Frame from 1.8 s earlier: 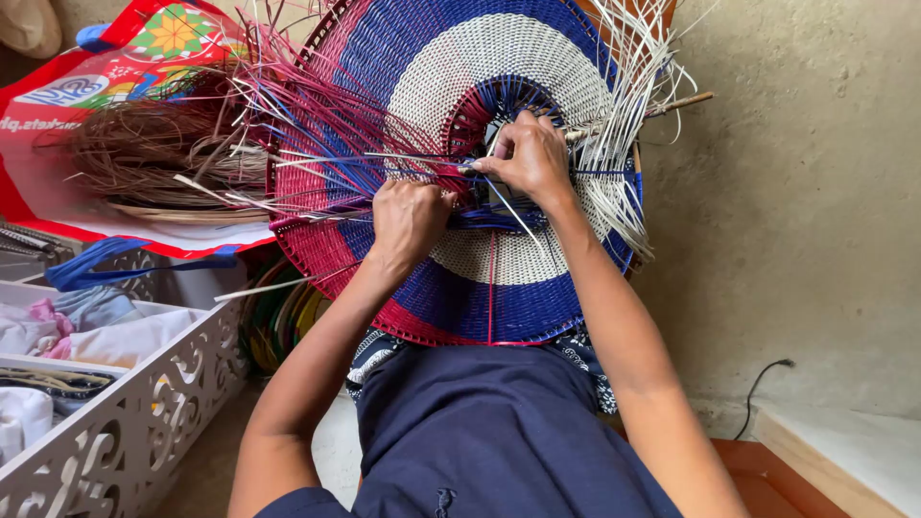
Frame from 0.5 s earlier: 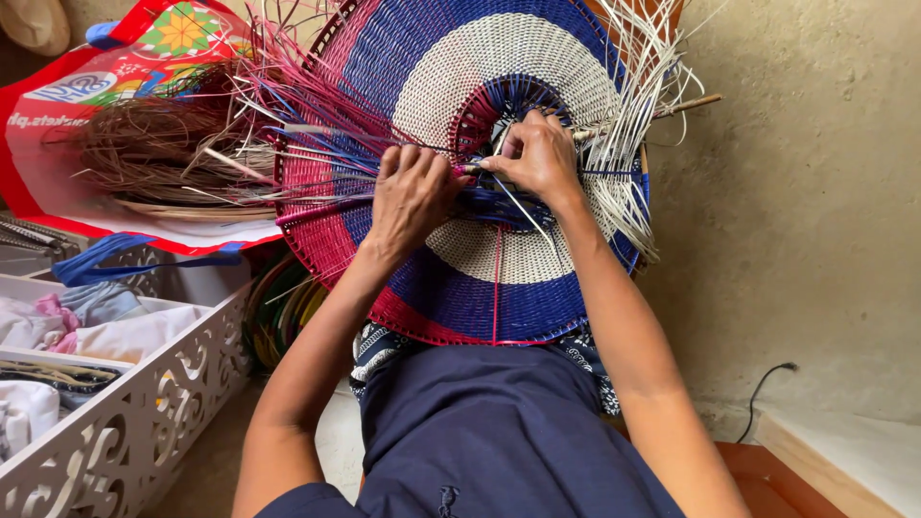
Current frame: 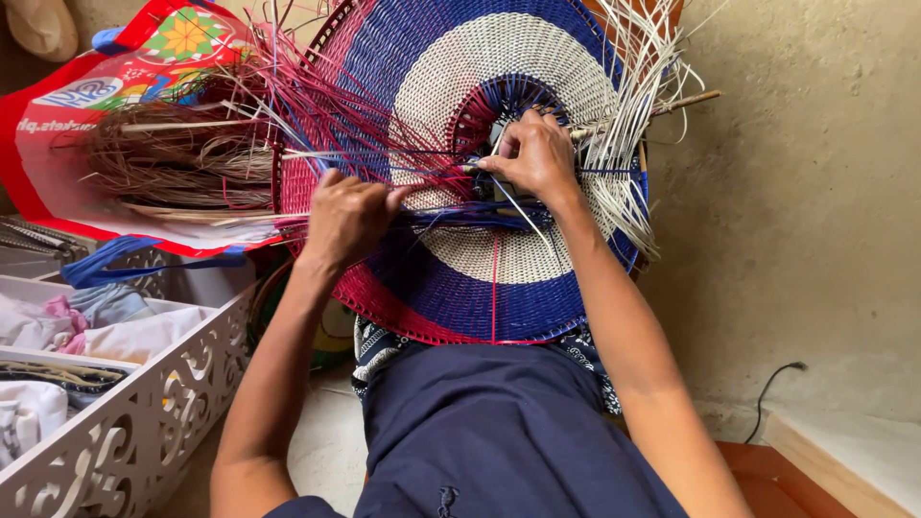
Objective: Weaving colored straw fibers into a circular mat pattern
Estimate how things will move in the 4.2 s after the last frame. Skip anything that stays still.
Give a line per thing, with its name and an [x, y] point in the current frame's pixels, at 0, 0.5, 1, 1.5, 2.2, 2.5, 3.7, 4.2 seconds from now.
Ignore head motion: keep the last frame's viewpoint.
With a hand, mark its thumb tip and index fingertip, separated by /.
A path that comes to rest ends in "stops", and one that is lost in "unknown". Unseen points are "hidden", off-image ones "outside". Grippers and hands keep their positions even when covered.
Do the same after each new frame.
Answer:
round woven straw mat (blue, white and red): [468, 151] [474, 149] [485, 154] [486, 154] [493, 145] [495, 132] [483, 143] [487, 142]
bunch of white straw fibers: [630, 115] [630, 115] [630, 115] [630, 115] [630, 115] [630, 115] [646, 108] [661, 106]
left hand: [405, 193]/[378, 212] [403, 159]/[403, 150] [553, 113]/[558, 63] [574, 160]/[566, 167] [608, 180]/[596, 185] [594, 184]/[585, 179] [588, 188]/[575, 177] [592, 175]/[576, 172]
right hand: [482, 167]/[506, 161] [479, 167]/[505, 160] [506, 150]/[513, 157] [655, 170]/[660, 172] [649, 187]/[651, 172] [660, 188]/[661, 172] [606, 149]/[607, 147] [589, 200]/[601, 207]

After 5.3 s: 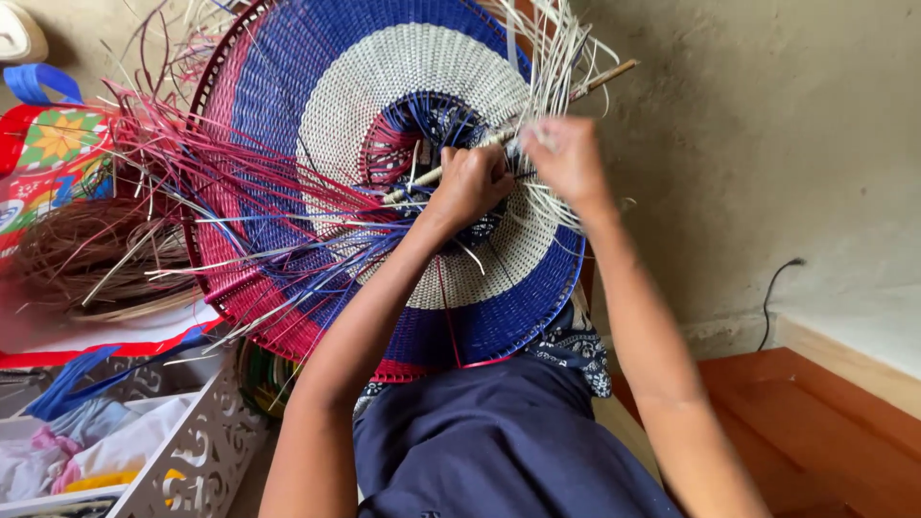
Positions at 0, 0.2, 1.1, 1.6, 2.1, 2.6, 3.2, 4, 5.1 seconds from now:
round woven straw mat (blue, white and red): [387, 178] [387, 178] [388, 179] [386, 179] [388, 178] [389, 180] [388, 186] [389, 196] [402, 190]
bunch of white straw fibers: [551, 83] [551, 88] [550, 94] [548, 92] [550, 92] [561, 89] [552, 86] [558, 120] [584, 101]
left hand: [507, 177]/[496, 176] [509, 179]/[496, 176] [513, 180]/[496, 178] [513, 183]/[496, 179] [512, 185]/[498, 179] [514, 183]/[497, 179] [508, 187]/[494, 184] [516, 188]/[496, 188] [523, 188]/[501, 183]
right hand: [520, 134]/[516, 130] [515, 141]/[521, 145] [534, 190]/[540, 195] [538, 181]/[543, 191] [528, 189]/[535, 200] [526, 136]/[522, 133] [519, 143]/[523, 148] [508, 204]/[525, 202] [531, 133]/[532, 130]

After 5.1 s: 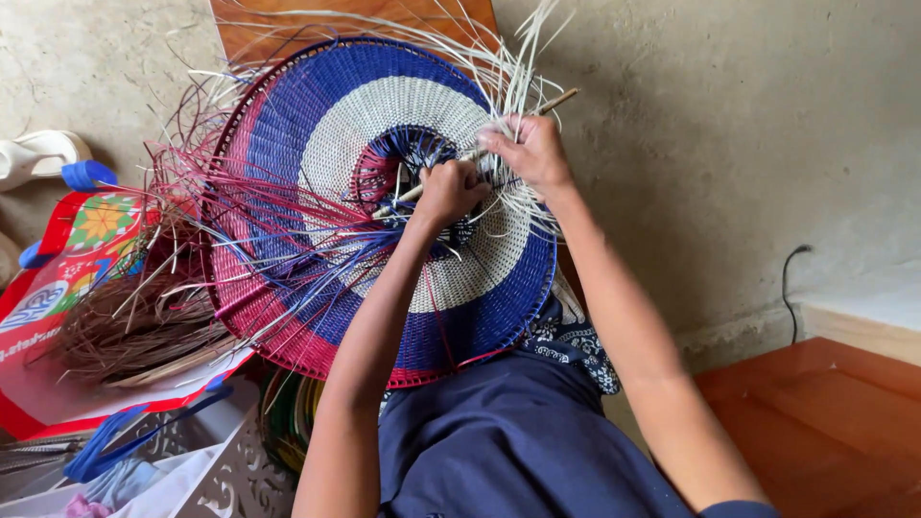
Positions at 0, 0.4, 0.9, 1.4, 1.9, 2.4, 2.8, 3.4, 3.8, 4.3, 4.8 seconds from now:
round woven straw mat (blue, white and red): [384, 210] [379, 212] [370, 210] stops
bunch of white straw fibers: [515, 101] [505, 110] [503, 114] [511, 102] [504, 105] [511, 104] [499, 122] [499, 121] [502, 115] [500, 110] [502, 118]
right hand: [478, 134]/[480, 133] [480, 171]/[482, 170] [502, 194]/[510, 200] [495, 147]/[498, 140] [487, 160]/[489, 160] [500, 147]/[501, 152] [483, 218]/[480, 205] [498, 210]/[510, 211] [494, 171]/[490, 173] [491, 157]/[491, 158] [495, 195]/[497, 185]

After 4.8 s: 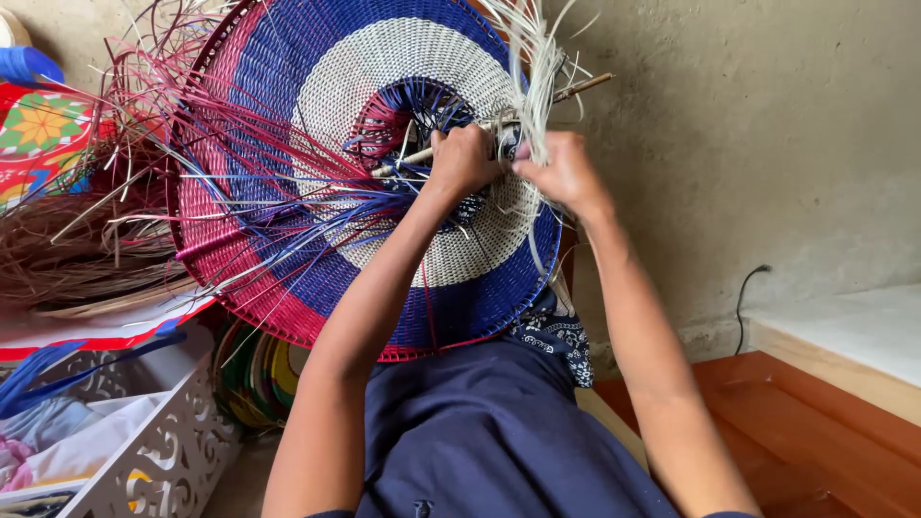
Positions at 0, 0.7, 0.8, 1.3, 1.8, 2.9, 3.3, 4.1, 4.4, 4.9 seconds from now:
bunch of white straw fibers: [537, 89] [538, 98] [539, 98] [539, 84] [536, 89] [532, 92] [529, 88] [530, 104] [528, 109] [541, 85]
right hand: [514, 172]/[518, 161] [530, 173]/[529, 178] [531, 169]/[531, 171] [513, 117]/[512, 113] [519, 136]/[517, 145] [518, 137]/[529, 156] [516, 134]/[528, 140] [523, 183]/[545, 175] [529, 183]/[548, 192] [521, 120]/[515, 113]

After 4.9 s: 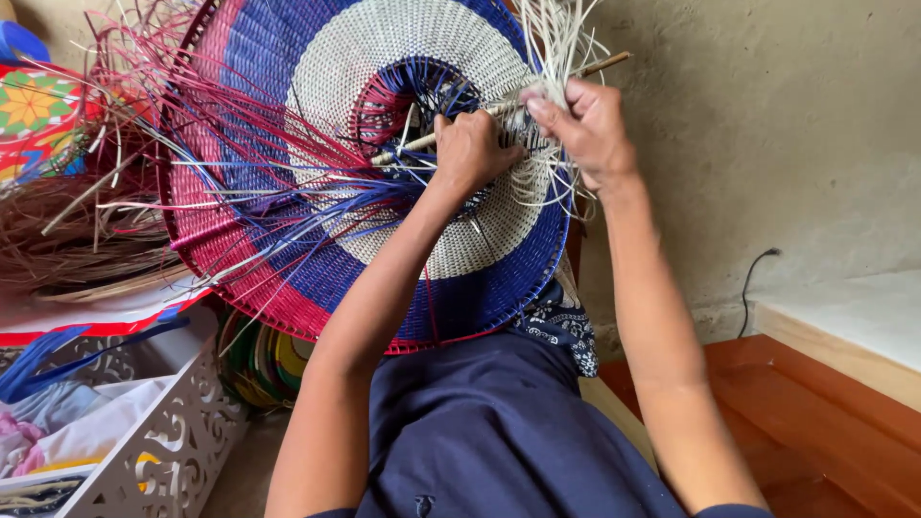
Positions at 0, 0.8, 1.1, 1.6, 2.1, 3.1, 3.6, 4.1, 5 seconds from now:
right hand: [531, 107]/[525, 100] [546, 108]/[543, 111] [535, 114]/[543, 119] [530, 125]/[542, 119] [552, 116]/[545, 116] [535, 146]/[540, 147] [541, 138]/[565, 150] [535, 87]/[539, 85] [545, 148]/[555, 155]

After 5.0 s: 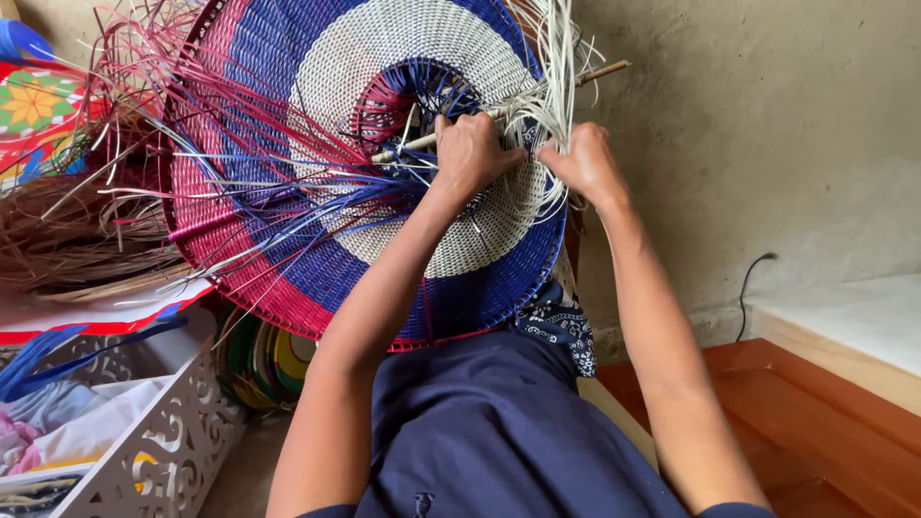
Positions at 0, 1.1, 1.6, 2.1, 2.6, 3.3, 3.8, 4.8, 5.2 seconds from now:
right hand: [545, 149]/[554, 156] [539, 140]/[545, 151] [536, 178]/[558, 177] [551, 106]/[557, 124] [537, 101]/[542, 114] [544, 150]/[564, 156] [535, 125]/[531, 91] [555, 159]/[568, 163] [549, 135]/[548, 159]

